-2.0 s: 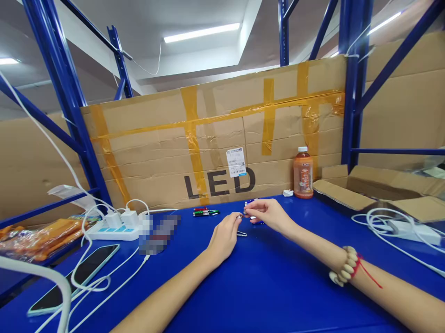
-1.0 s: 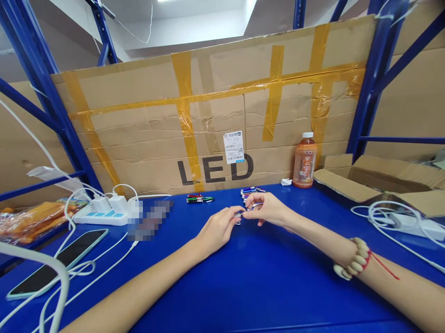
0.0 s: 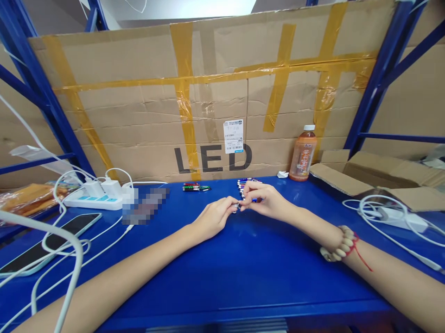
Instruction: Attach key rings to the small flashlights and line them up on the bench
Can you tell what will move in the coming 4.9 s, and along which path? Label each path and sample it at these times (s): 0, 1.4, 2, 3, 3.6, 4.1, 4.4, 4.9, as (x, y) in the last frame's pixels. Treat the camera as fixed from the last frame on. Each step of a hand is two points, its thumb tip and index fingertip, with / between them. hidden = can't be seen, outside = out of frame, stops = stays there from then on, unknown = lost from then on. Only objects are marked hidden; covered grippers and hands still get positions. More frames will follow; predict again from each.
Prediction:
right hand: (241, 206)/(243, 209) (235, 199)/(238, 201) (236, 208)/(243, 209) (241, 204)/(244, 208) (234, 205)/(246, 209) (234, 204)/(241, 206) (233, 201)/(242, 204) (235, 201)/(240, 197)

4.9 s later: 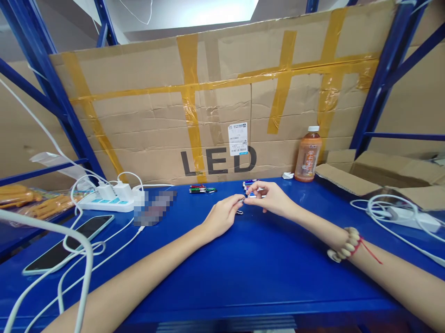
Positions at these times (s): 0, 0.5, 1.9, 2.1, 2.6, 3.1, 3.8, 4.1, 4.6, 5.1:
left hand: (241, 203)/(248, 202) (242, 207)/(247, 209) (242, 207)/(249, 202) (241, 203)/(247, 202) (242, 208)/(243, 212) (240, 207)/(244, 208) (241, 204)/(246, 203) (241, 203)/(244, 203) (242, 208)/(247, 206) (242, 207)/(248, 209)
right hand: (243, 202)/(247, 198) (249, 204)/(249, 207) (241, 206)/(253, 210) (241, 202)/(244, 196) (245, 206)/(249, 211) (239, 205)/(249, 209) (240, 204)/(245, 206) (241, 202)/(246, 206) (240, 208)/(249, 207) (248, 206)/(248, 210)

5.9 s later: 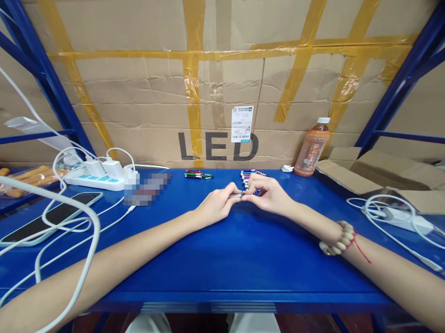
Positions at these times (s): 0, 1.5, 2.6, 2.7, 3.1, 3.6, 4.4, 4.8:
small flashlight end cap: (241, 195) (238, 187) (240, 193) (239, 193) (238, 189) (240, 190) (243, 197) (239, 195)
left hand: (238, 197)/(238, 199) (235, 187)/(241, 188) (237, 196)/(244, 195) (236, 195)/(243, 193) (236, 192)/(241, 188) (236, 192)/(242, 189) (239, 198)/(238, 202) (237, 196)/(234, 200)
right hand: (241, 196)/(251, 200) (237, 190)/(235, 187) (238, 194)/(250, 199) (237, 193)/(250, 197) (235, 190)/(239, 194) (237, 189)/(242, 193) (243, 199)/(250, 201) (236, 194)/(249, 199)

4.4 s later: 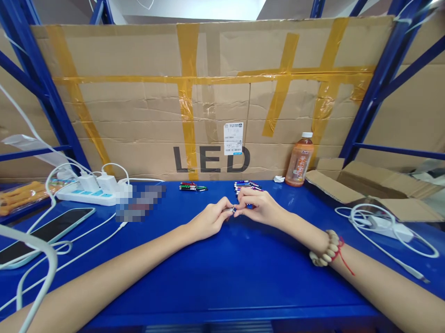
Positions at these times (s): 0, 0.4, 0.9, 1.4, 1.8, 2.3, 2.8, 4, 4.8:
small metal flashlight: (230, 210) (226, 208) (226, 203) (227, 202) (224, 198) (225, 196) (226, 199) (229, 207) (227, 201)
small flashlight end cap: (234, 210) (231, 208) (230, 202) (231, 201) (228, 197) (229, 195) (230, 198) (232, 207) (231, 200)
left hand: (230, 210)/(230, 214) (228, 209)/(226, 213) (228, 206)/(230, 207) (228, 205)/(234, 202) (226, 199)/(230, 199) (225, 198)/(229, 200) (227, 202)/(233, 202) (230, 208)/(234, 211) (228, 204)/(233, 204)
right hand: (234, 212)/(241, 214) (227, 207)/(240, 211) (226, 203)/(236, 210) (226, 201)/(234, 208) (225, 201)/(232, 208) (230, 197)/(227, 194) (229, 202)/(228, 203) (228, 211)/(239, 212) (227, 203)/(233, 206)

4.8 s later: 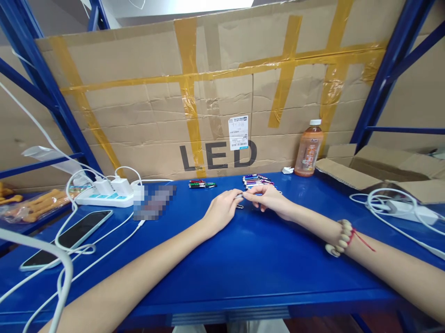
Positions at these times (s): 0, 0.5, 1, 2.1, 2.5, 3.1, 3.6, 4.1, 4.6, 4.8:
small metal flashlight: (240, 195) (227, 192) (226, 191) hidden hidden hidden hidden hidden hidden hidden
small flashlight end cap: (243, 194) hidden hidden hidden (284, 181) (275, 208) stops
silver button battery: hidden hidden hidden hidden hidden hidden hidden (258, 185) (250, 202) (250, 202)
left hand: (241, 198)/(246, 198) (229, 185)/(231, 190) (227, 183)/(229, 190) (231, 186)/(233, 193) stops
right hand: (240, 197)/(245, 200) (239, 210)/(235, 205) (240, 208)/(236, 205) (290, 174)/(291, 173) (285, 183)/(285, 179) (261, 186)/(262, 186) (255, 180)/(256, 182) (258, 186)/(258, 186) (256, 195)/(257, 192) (287, 211)/(286, 203)

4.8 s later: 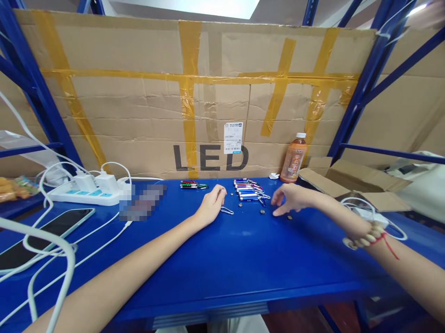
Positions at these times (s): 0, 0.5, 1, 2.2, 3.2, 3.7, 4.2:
silver button battery: (290, 217) (289, 218) (255, 186) (233, 195) hidden hidden hidden
left hand: (225, 190)/(226, 196) (228, 191)/(229, 197) (231, 196)/(231, 198) (236, 202)/(235, 201) (232, 201)/(235, 200) (226, 200)/(231, 199) (233, 203)/(231, 202)
right hand: (273, 214)/(273, 207) (289, 223)/(287, 218) (255, 191)/(252, 186) (235, 198)/(231, 194) (239, 201)/(236, 197) (240, 207)/(236, 202) (238, 210)/(238, 208)

